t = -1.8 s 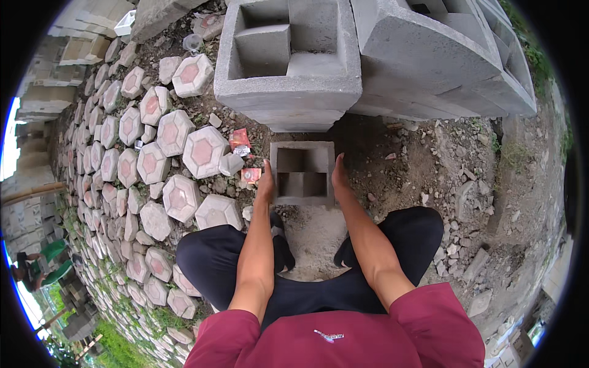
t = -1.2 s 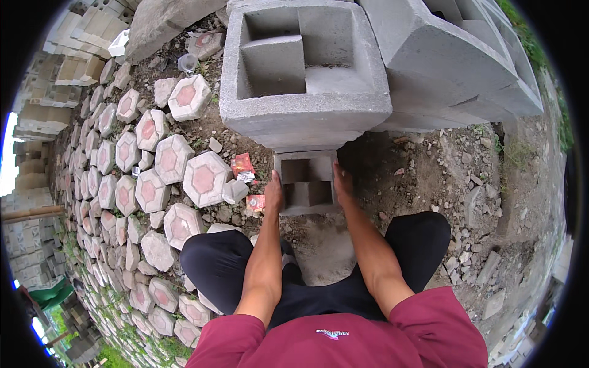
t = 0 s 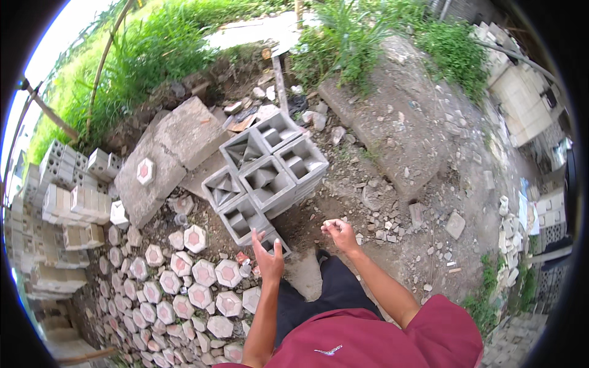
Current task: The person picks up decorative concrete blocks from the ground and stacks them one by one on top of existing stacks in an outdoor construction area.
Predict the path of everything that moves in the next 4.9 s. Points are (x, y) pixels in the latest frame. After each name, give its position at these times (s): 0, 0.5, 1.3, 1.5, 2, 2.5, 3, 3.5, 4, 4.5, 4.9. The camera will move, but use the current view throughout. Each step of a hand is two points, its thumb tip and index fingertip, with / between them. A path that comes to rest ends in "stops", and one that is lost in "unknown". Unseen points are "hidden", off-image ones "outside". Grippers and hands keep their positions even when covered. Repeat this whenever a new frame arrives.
left hand: (278, 241)/(256, 230) (405, 235)/(401, 224) (472, 304)/(470, 303) (467, 323)/(465, 323) outside outside outside outside outside outside outside
right hand: (329, 225)/(326, 225) (423, 269)/(423, 264) (454, 337)/(449, 338) (448, 352)/(444, 352) outside outside outside outside outside outside outside

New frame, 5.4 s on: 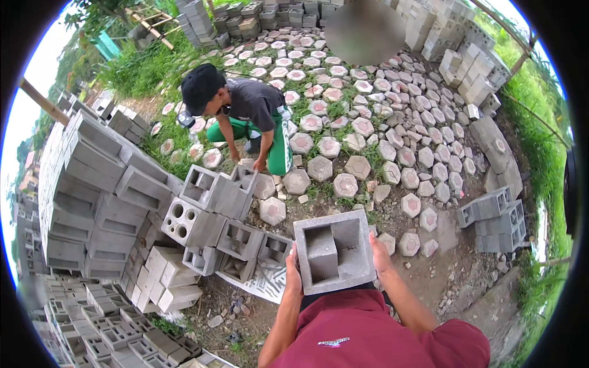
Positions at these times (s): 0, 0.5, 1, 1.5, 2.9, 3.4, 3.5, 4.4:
square gray concrete breeze block: (334, 251) (444, 261) (479, 258) (501, 218) (531, 191) (520, 196) (517, 199) (503, 198)
left hand: (288, 252)/(301, 242) (417, 229)/(416, 232) (476, 225)/(466, 231) (496, 194)/(490, 202) (529, 181)/(525, 186) (514, 189)/(510, 187) (511, 192)/(507, 190) (498, 192)/(493, 189)
right hand: (371, 235)/(360, 234) (462, 273)/(458, 262) (481, 283)/(475, 278) (504, 243)/(497, 245) (531, 211)/(525, 213) (522, 209)/(516, 212) (519, 211)/(513, 213) (504, 217)/(498, 212)

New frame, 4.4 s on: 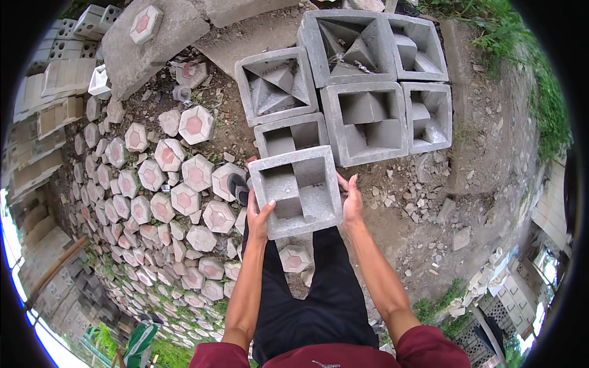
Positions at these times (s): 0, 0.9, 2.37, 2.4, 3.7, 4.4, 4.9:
square gray concrete breeze block: (296, 191) (292, 178) (296, 157) (296, 157) (293, 152) stops
left hand: (272, 202)/(260, 184) (266, 189)/(258, 173) (247, 148)/(263, 144) (247, 147)/(262, 143) (245, 141)/(264, 137) (293, 256)/(313, 232) (277, 285)/(305, 268)
right hand: (357, 177)/(332, 172) (377, 183)/(353, 169) (340, 177)/(321, 164) (341, 177)/(322, 164) (342, 172)/(329, 162) (403, 246)/(372, 241) (418, 311)/(407, 304)

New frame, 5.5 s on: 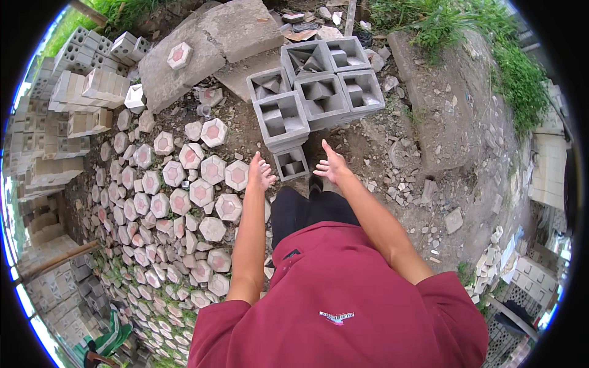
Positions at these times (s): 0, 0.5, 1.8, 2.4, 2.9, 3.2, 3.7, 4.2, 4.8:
left hand: (259, 152)/(266, 160) (276, 134)/(277, 141) (288, 138)/(283, 140) (282, 140)/(282, 141) (259, 146)/(272, 152) (259, 146)/(271, 142) (264, 147)/(273, 140) (270, 151)/(276, 143) (273, 150)/(279, 144)
right hand: (325, 140)/(327, 153) (303, 127)/(307, 138) (306, 128)/(306, 131) (305, 127)/(304, 132) (315, 126)/(311, 138) (326, 126)/(309, 131) (325, 133)/(309, 133) (322, 131)/(312, 130) (322, 133)/(316, 130)

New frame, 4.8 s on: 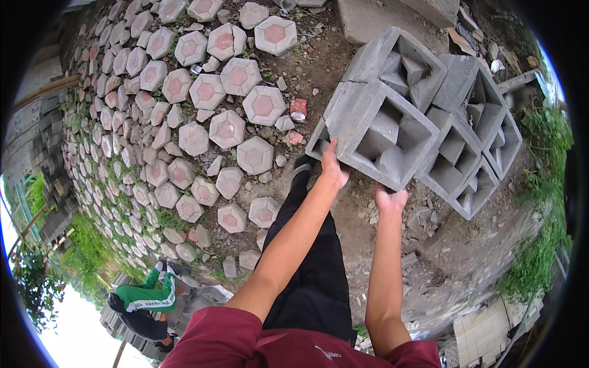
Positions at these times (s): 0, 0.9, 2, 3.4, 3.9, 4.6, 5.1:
square gray concrete breeze block: (387, 134) (385, 135) (377, 159) stops
left hand: (334, 138)/(347, 135) (337, 134)/(349, 133) (305, 105)/(315, 100) (302, 100)/(316, 93) (307, 112)/(322, 99) (319, 137)/(325, 112) (334, 152)/(336, 118)
right hand: (403, 177)/(399, 164) (406, 174)/(402, 160) (391, 157)/(385, 141) (395, 158)/(392, 142) (399, 171)/(400, 150) (401, 191)/(414, 175) (401, 196)/(418, 194)

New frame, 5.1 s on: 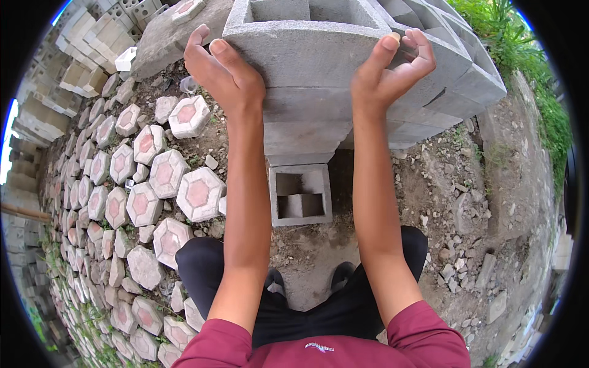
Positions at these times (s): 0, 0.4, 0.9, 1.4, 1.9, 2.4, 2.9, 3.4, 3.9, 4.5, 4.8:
square gray concrete breeze block: (307, 37) (307, 37) (307, 37) (307, 37) (307, 37) (307, 37) (307, 37) (306, 19) stops
left hand: (211, 53)/(204, 36) (225, 60)/(218, 46) (229, 77)/(219, 64) (234, 101)/(237, 84) (236, 100)/(239, 86) (240, 98)/(243, 83) (253, 97)/(251, 82) (240, 57)/(232, 49) (243, 78)/(244, 80) unknown
right hand: (410, 57)/(425, 45) (379, 49)/(414, 39) (377, 76)/(401, 64) (372, 98)/(392, 84) unknown

